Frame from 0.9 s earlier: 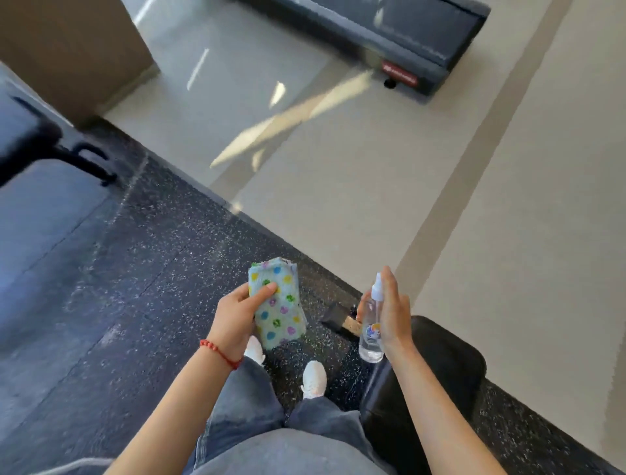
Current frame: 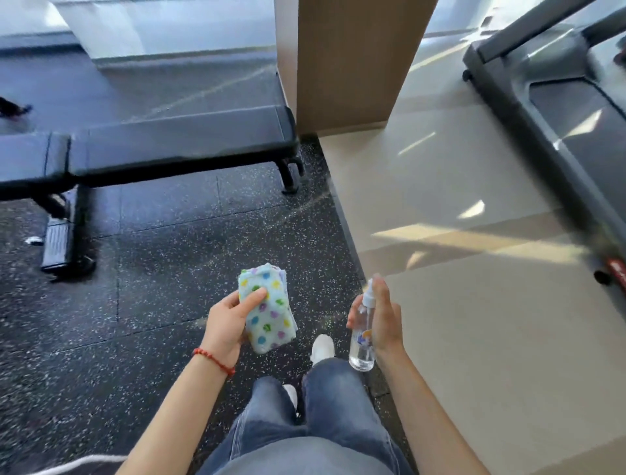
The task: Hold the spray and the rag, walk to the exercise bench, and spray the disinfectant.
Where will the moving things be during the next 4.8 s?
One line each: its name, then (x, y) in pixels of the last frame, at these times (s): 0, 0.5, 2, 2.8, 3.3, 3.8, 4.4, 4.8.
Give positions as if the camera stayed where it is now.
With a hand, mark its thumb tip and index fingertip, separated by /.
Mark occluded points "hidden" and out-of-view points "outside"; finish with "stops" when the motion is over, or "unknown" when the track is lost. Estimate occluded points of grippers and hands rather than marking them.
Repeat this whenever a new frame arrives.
folded polka-dot rag: (267, 308) (268, 180) (196, 62) (67, 73) outside outside outside outside
small clear spray bottle: (363, 331) (343, 178) (263, 79) (156, 84) (83, 83) (8, 70) outside outside
left hand: (266, 293)/(266, 289) (266, 166)/(265, 171) (189, 54)/(191, 56) (58, 66)/(59, 67) outside outside outside outside
right hand: (369, 277)/(353, 311) (341, 137)/(333, 167) (250, 63)/(253, 74) (141, 70)/(141, 79) (67, 74)/(65, 78) outside outside outside

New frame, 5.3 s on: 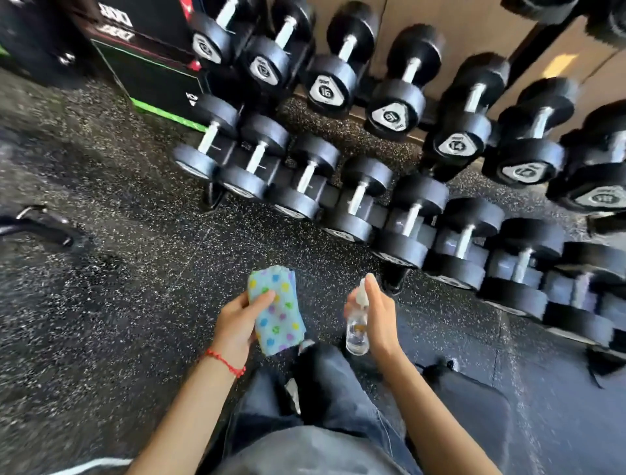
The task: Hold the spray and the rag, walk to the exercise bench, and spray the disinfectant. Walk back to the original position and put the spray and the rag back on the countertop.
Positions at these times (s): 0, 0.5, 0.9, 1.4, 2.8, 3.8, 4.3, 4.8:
folded polka-dot rag: (277, 309) (188, 246) (118, 215) outside outside outside outside outside
small clear spray bottle: (358, 321) (264, 218) (178, 169) (34, 111) outside outside outside outside
left hand: (273, 295)/(272, 289) (180, 234)/(179, 230) (104, 206)/(108, 206) outside outside outside outside outside
right hand: (361, 275)/(347, 301) (248, 174)/(249, 210) (153, 131)/(168, 171) (7, 73)/(30, 115) outside outside outside outside

